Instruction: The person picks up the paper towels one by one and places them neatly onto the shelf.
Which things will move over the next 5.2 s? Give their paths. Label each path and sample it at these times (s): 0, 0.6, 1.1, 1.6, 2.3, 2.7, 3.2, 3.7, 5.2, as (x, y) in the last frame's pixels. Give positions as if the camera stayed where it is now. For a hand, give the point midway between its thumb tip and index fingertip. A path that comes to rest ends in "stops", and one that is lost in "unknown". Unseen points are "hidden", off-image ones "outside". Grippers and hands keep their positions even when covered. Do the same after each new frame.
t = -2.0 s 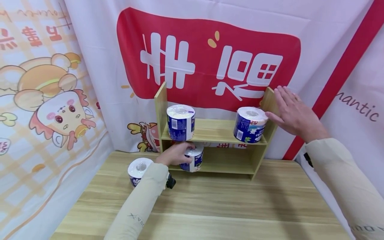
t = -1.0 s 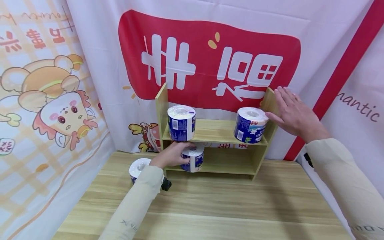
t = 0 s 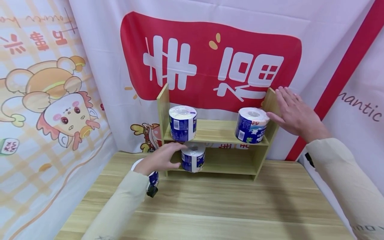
left hand: (181, 156) (171, 158) (160, 159) (152, 158) (141, 160) (139, 165) (139, 170) (140, 173) (143, 176)

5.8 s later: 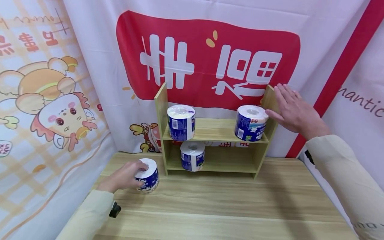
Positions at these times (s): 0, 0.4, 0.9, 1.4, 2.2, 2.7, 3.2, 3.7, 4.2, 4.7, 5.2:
blue-wrapped paper roll: (146, 175) (146, 175) (146, 176) (147, 176) (146, 176) (146, 177) (146, 178) (146, 179) (146, 181) (147, 182) (150, 182)

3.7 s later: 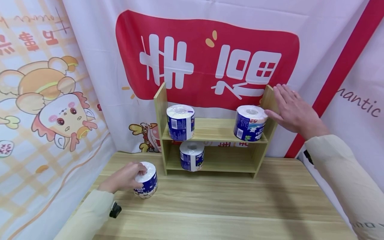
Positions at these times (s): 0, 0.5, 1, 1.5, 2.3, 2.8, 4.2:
blue-wrapped paper roll: (145, 180) (144, 182) (146, 183) (148, 183) (153, 183) (157, 184) (177, 185)
left hand: (142, 181) (142, 182) (144, 182) (147, 182) (151, 182) (155, 183) (175, 185)

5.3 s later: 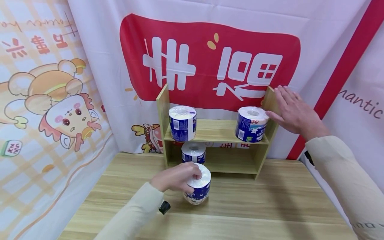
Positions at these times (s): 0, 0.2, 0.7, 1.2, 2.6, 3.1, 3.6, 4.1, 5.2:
blue-wrapped paper roll: (197, 184) (201, 183) (210, 180) (217, 176) (222, 169) (225, 166) (224, 165) (223, 162) (224, 160)
left hand: (194, 185) (198, 184) (206, 181) (213, 178) (221, 169) (223, 166) (223, 164) (222, 162) (224, 160)

